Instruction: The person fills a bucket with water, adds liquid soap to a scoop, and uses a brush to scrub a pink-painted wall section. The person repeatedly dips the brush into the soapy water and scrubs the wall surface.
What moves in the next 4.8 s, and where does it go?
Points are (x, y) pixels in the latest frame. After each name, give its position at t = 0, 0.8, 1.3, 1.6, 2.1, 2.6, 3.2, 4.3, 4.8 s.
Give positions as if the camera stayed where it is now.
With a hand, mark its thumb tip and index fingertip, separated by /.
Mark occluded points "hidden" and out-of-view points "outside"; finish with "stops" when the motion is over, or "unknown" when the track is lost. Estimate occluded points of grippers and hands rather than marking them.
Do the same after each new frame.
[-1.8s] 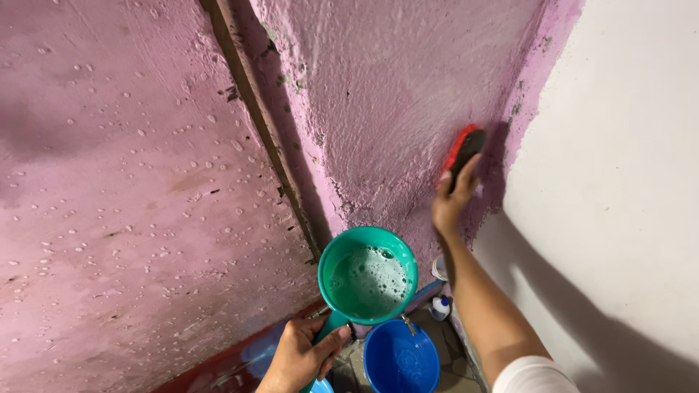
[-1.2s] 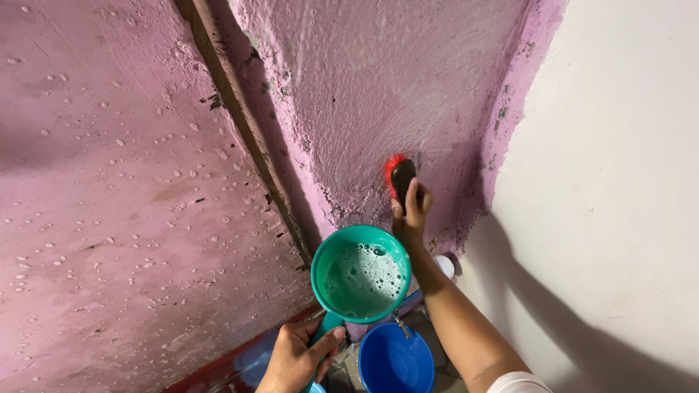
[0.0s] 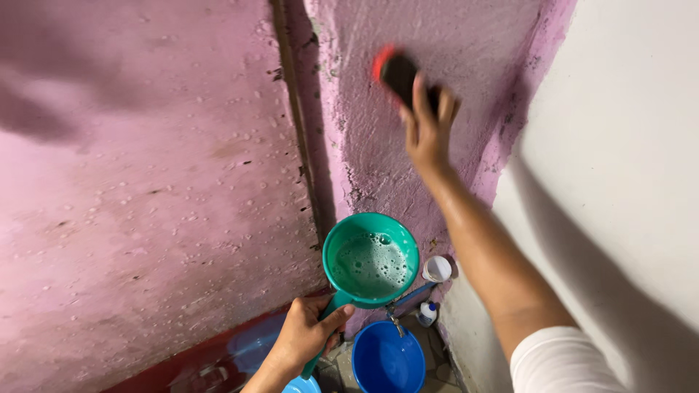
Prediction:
green plastic scoop: (370, 262) (355, 288) (352, 282) (349, 286) (351, 282) (348, 271) (353, 264) (337, 291) (333, 295)
black scrub brush with red bristles: (404, 83) outside (383, 23) (367, 67) (352, 121) (354, 131) (374, 269) (365, 175) (371, 196)
left hand: (351, 309)/(340, 331) (334, 338)/(323, 358) (331, 330)/(320, 352) (328, 330)/(318, 350) (331, 327)/(321, 348) (330, 318)/(321, 337) (346, 308)/(337, 323) (320, 340)/(318, 350) (317, 343)/(316, 350)
right hand: (402, 108)/(416, 79) outside outside (386, 93)/(357, 63) (380, 142)/(344, 124) (380, 150)/(341, 136) (386, 277)/(369, 263) (386, 189)/(359, 186) (390, 204)/(367, 203)

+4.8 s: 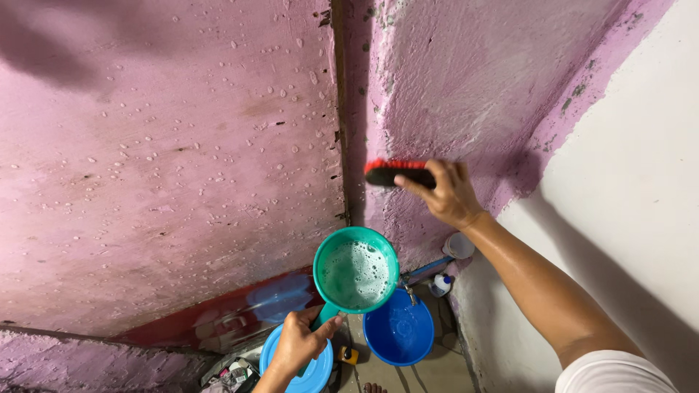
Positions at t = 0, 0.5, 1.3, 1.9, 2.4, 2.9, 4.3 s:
green plastic scoop: (356, 273) (354, 264) (370, 248) (385, 241) (398, 232) (415, 233) (694, 115)
black scrub brush with red bristles: (404, 175) (428, 173) (448, 157) (499, 147) (491, 127) (474, 171) outside
left hand: (338, 318)/(336, 324) (340, 310)/(336, 320) (356, 290)/(354, 298) (369, 282)/(366, 289) (379, 272)/(373, 286) (396, 269)/(383, 286) (688, 123)/(670, 139)
right hand: (423, 184)/(400, 183) (440, 179)/(434, 171) (436, 174)/(462, 159) (481, 159)/(511, 151) (474, 139)/(506, 128) (473, 196)/(472, 165) outside

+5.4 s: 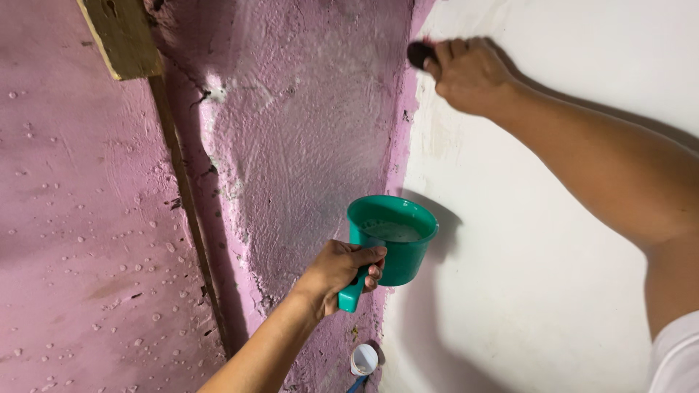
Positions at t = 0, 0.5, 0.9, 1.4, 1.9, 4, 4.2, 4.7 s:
green plastic scoop: (391, 239) (398, 242) (393, 241) (397, 245) (405, 257) (395, 233) (389, 248) (383, 255)
black scrub brush with red bristles: (433, 57) (451, 49) (466, 42) (487, 33) (456, 156) (448, 17) (416, 144) (436, 91)
left hand: (384, 250)/(380, 265) (390, 254)/(385, 268) (386, 252)/(382, 266) (389, 258)/(384, 272) (401, 269)/(394, 281) (386, 247)/(385, 260) (381, 264)/(379, 277) (378, 281)/(372, 294)

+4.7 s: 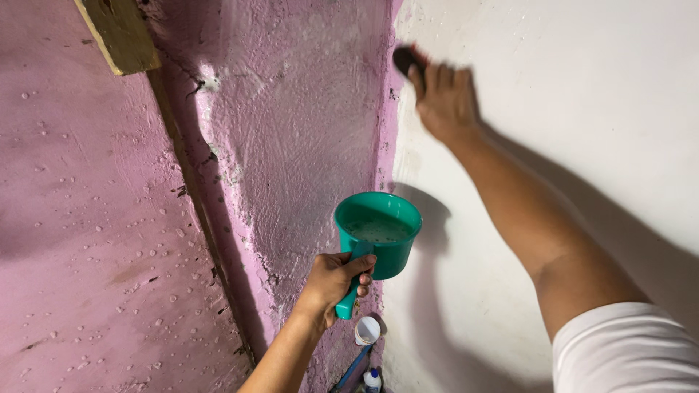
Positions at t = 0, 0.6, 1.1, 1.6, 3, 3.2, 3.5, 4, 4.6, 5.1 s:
green plastic scoop: (377, 235) (370, 245) (374, 246) (370, 246) (432, 259) (449, 203) (446, 209) (421, 231) (413, 226) (422, 236)
black scrub brush with red bristles: (419, 69) (437, 54) (423, 138) (409, 205) (446, 245) (514, 83) (541, 100) outside (475, 65) (524, 90)
left hand: (373, 260)/(369, 272) (367, 269)/(364, 279) (372, 271)/(371, 280) (370, 271)/(368, 281) (428, 282)/(421, 296) (443, 220)/(438, 233) (443, 227)/(436, 244) (422, 250)/(415, 264) (412, 250)/(405, 264) (422, 257)/(416, 269)
right hand: (432, 93)/(419, 71) (448, 77)/(436, 54) (428, 144)/(421, 132) (416, 218)/(404, 205) (444, 238)/(431, 228) (527, 97)/(535, 64) (558, 117)/(539, 93) (574, 28)/outside (506, 66)/(471, 54) (555, 104)/(526, 82)

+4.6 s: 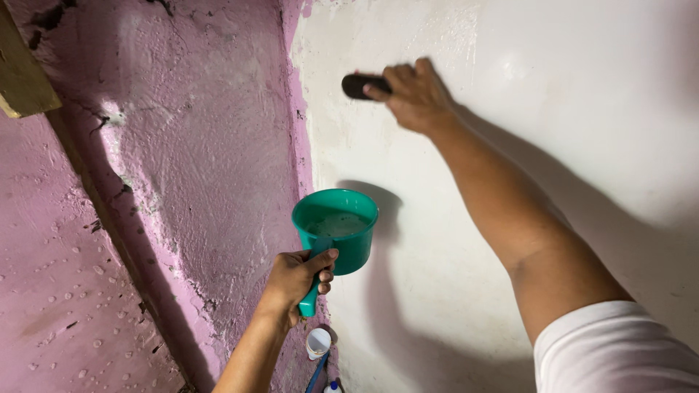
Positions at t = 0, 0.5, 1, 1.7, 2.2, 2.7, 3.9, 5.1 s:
green plastic scoop: (335, 230) (345, 239) (364, 244) (370, 253) (380, 260) (383, 272) (433, 305) (420, 279)
black scrub brush with red bristles: (375, 87) (414, 106) (560, 55) (473, 117) (454, 135) (572, 60) (429, 297) (423, 260)
left hand: (336, 252)/(332, 266) (347, 257)/(344, 269) (365, 266)/(362, 279) (371, 274)/(370, 285) (380, 283)/(381, 295) (389, 298)/(389, 307) (436, 339)/(439, 353) (437, 313)/(430, 323)
right hand: (398, 87)/(370, 78) (439, 115)/(415, 99) (536, 84)/(528, 57) (496, 129)/(476, 112) (479, 144)/(459, 127) (553, 91)/(533, 60) (456, 277)/(442, 277) (449, 278)/(420, 264)

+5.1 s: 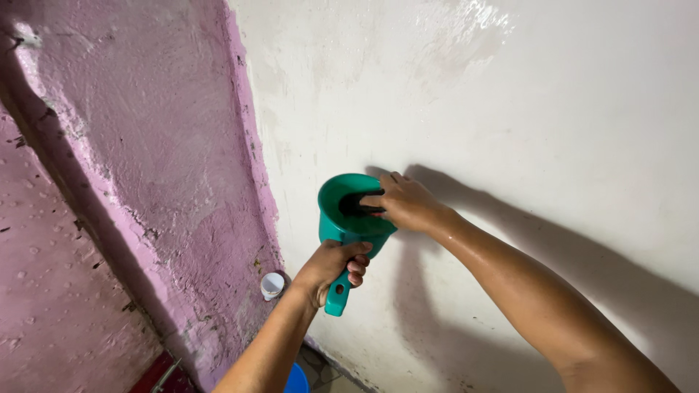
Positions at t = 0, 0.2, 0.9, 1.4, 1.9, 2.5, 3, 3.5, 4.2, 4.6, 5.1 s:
green plastic scoop: (355, 217) (353, 202) (334, 201) (322, 202) (332, 206) (315, 210) (329, 212) (345, 216) (342, 210) (347, 212) (340, 223)
black scrub brush with red bristles: (364, 204) (368, 199) (417, 117) (403, 103) (413, 33) (407, 73) (505, 40) (450, 99) (557, 34) (523, 33) (362, 202)
left hand: (369, 248)/(362, 255) (364, 234)/(355, 242) (343, 225)/(332, 232) (333, 226)/(323, 232) (340, 237)/(329, 240) (327, 239)/(318, 245) (339, 241)/(329, 248) (353, 246)/(342, 251) (350, 241)/(339, 245) (353, 243)/(343, 247) (353, 252)/(347, 257)
right hand: (385, 220)/(360, 207) (381, 209)/(366, 188) (420, 116)/(437, 112) (423, 101)/(394, 92) (429, 71)/(412, 38) (419, 105)/(399, 81) (466, 64)/(478, 49) (454, 110)/(476, 106) (518, 52)/(535, 19) (491, 62)/(498, 41) (381, 213)/(363, 201)

